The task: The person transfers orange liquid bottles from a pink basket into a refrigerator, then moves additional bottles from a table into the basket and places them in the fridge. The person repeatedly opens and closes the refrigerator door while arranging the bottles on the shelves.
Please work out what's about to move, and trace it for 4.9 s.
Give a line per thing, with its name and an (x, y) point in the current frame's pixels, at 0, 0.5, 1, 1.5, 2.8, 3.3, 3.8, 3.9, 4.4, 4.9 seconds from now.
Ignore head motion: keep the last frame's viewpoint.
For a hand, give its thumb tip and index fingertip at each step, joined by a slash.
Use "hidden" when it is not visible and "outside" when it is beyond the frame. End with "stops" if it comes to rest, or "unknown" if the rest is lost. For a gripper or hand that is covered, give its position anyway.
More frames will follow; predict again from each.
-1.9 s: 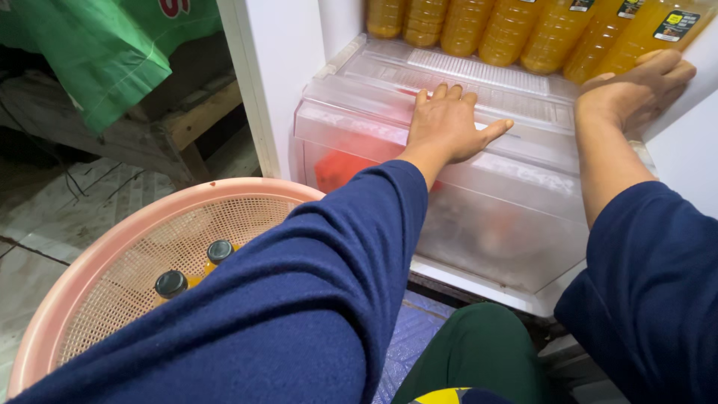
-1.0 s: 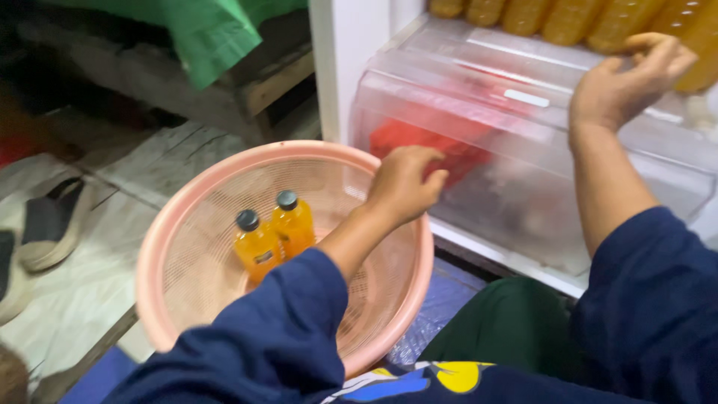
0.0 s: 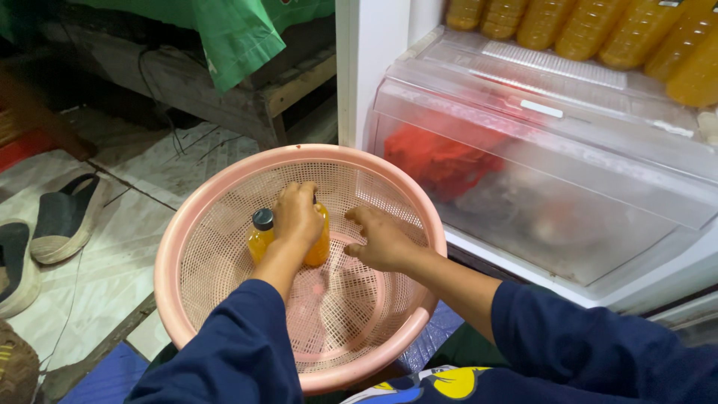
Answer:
orange juice bottle with black cap: (316, 233) (351, 212) (388, 175) (446, 126) (637, 48) (649, 43) (656, 36) (655, 36) (656, 29) (650, 38)
left hand: (317, 205)/(317, 187) (363, 170)/(348, 148) (391, 92)/(377, 85) (455, 201)/(440, 145) (483, 273)/(470, 222) (485, 270)/(474, 224) (484, 270)/(475, 228) (483, 271)/(474, 230) (479, 268)/(473, 232) (482, 269)/(475, 236)
right hand: (346, 253)/(348, 217) (345, 238)/(364, 188) (371, 190)/(388, 142) (436, 140)/(442, 99) (606, 72)/(674, 31) (603, 90)/(660, 58) (601, 81)/(662, 70) (603, 81)/(660, 74) (626, 71)/(681, 59) (622, 81)/(630, 68)

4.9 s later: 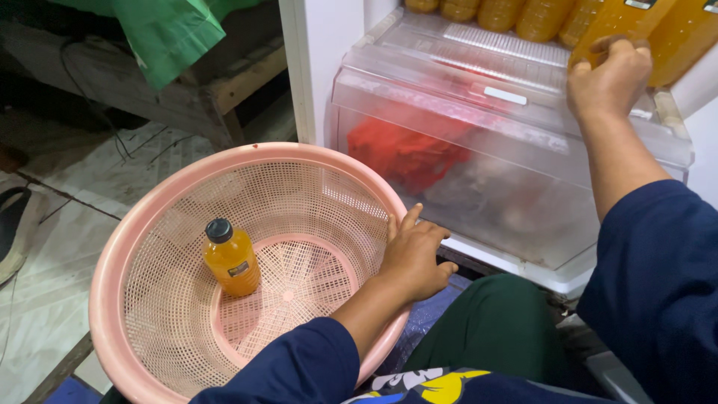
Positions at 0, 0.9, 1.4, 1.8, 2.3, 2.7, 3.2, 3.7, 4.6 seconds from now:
orange juice bottle with black cap: (619, 25) (623, 30) (625, 31) (606, 45) (619, 21) stops
orange juice bottle with black cap: (231, 259) (231, 259) (231, 259) (231, 259) (234, 268) (240, 269) (304, 230) (395, 184) (566, 36)
left hand: (453, 270)/(446, 235) (454, 271)/(447, 240) (452, 272)/(445, 242) (414, 250)/(413, 232) (253, 244)/(230, 217) (238, 241)/(238, 226) (305, 191)/(301, 161) (449, 112)/(439, 60) (496, 128)/(474, 77)
right hand: (589, 69)/(597, 56) (579, 72)/(599, 50) (565, 77)/(596, 43) (564, 78)/(574, 78) (374, 190)/(376, 176) (325, 281)/(322, 260) (316, 276)/(339, 202) (352, 212)/(406, 147) (527, 52)/(606, 15)

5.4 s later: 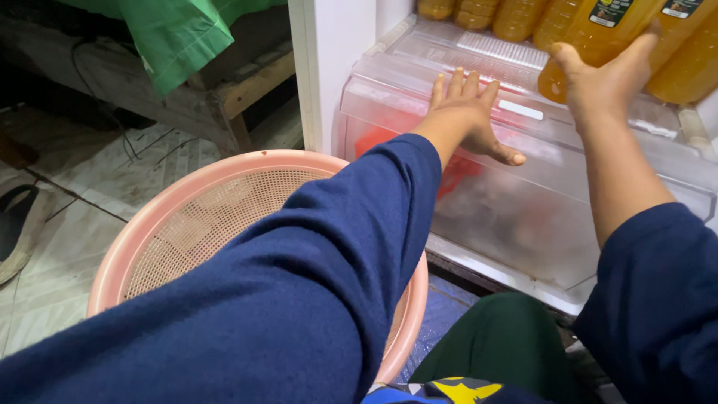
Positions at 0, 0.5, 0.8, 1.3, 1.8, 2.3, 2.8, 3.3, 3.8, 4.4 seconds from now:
pink plastic basket: (252, 269) (252, 269) (252, 269) (252, 269) (252, 269) (252, 269) (252, 269) (252, 269) (252, 269) (267, 290)
orange juice bottle with black cap: (595, 34) (592, 42) (595, 43) (593, 39) (590, 41) (584, 43) (594, 36) (602, 56) stops
left hand: (519, 167)/(494, 77) (521, 167)/(494, 77) (521, 168)/(495, 77) (521, 167)/(494, 76) (520, 166)/(495, 76) (520, 165)/(494, 75) (520, 166)/(495, 75) (495, 173)/(484, 101) (212, 269)/(188, 249) (127, 355)/(121, 307)
right hand: (562, 60)/(641, 17) (567, 55)/(600, 49) (571, 62)/(618, 47) (570, 74)/(577, 63) (546, 82)/(573, 58) (540, 82)/(584, 50) (532, 76)/(588, 48) (546, 81)/(582, 73) (429, 259)/(451, 231) (402, 287)/(400, 263)

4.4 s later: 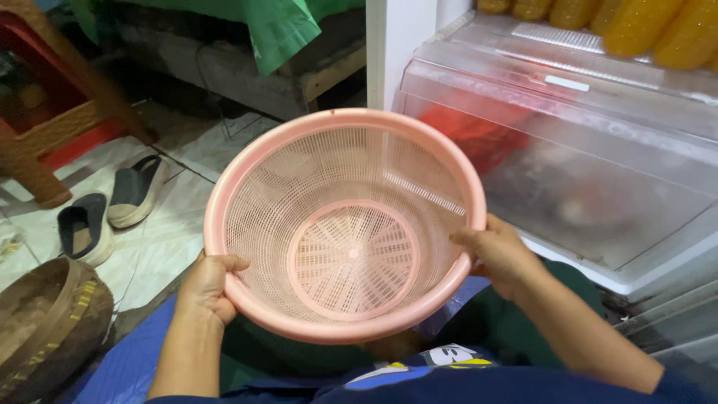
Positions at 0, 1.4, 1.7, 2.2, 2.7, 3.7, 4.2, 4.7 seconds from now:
pink plastic basket: (346, 227) (353, 164) (357, 158) (285, 164) (186, 169) outside hidden hidden
left hand: (245, 262)/(239, 232) (189, 210)/(174, 156) (187, 187)/(190, 144) (114, 169)/(134, 147) (28, 211)/(33, 186) outside unknown
right hand: (454, 235)/(453, 219) (530, 146)/(523, 134) (529, 133)/(532, 118) (397, 204)/(387, 199) (313, 229)/(306, 229) outside outside outside

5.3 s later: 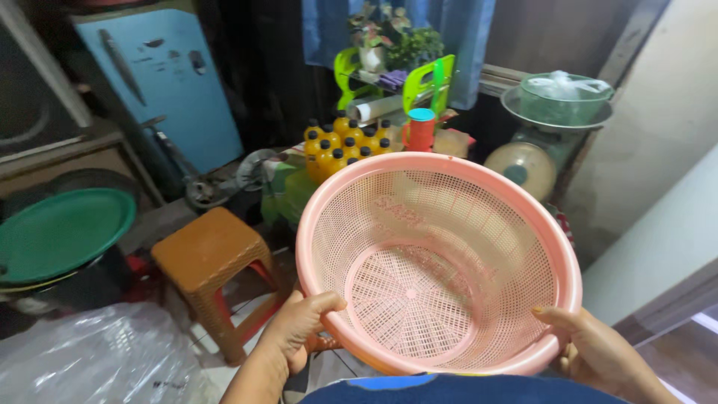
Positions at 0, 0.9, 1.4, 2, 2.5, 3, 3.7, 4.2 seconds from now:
pink plastic basket: (435, 267) (465, 220) (489, 200) (550, 236) stops
left hand: (342, 298)/(335, 283) (437, 235)/(415, 230) (534, 291)/(528, 291) unknown
right hand: (546, 314)/(539, 308) (542, 283)/(533, 280) outside unknown

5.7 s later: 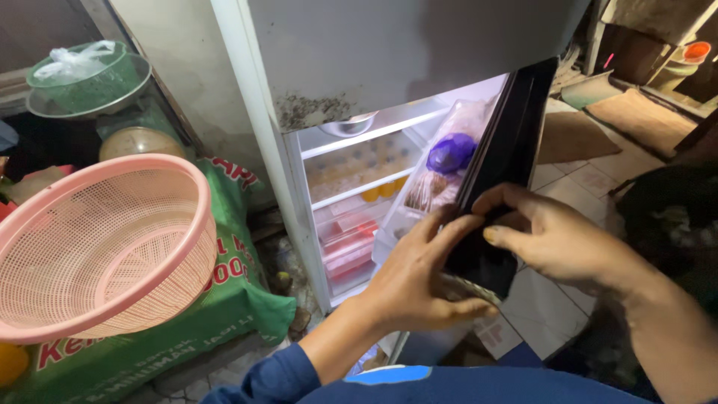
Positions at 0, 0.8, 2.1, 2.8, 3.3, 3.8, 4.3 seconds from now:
pink plastic basket: (101, 249) (101, 249) (97, 264) (58, 261) (72, 253) (44, 247) outside
lower refrigerator door: (482, 202) (450, 182) (377, 218) (377, 218) hidden hidden hidden
left hand: (490, 316)/(475, 214) (352, 184)/(298, 139) (124, 346)/(110, 317) (111, 341)/(104, 338) (113, 340)/(104, 331) (110, 346)/(114, 323) outside
right hand: (486, 234)/(477, 216) (368, 168)/(364, 147) (231, 289)/(222, 272) (225, 273)/(209, 262) (240, 250)/(225, 242) (132, 323)/(124, 312) (69, 362)/(43, 355)

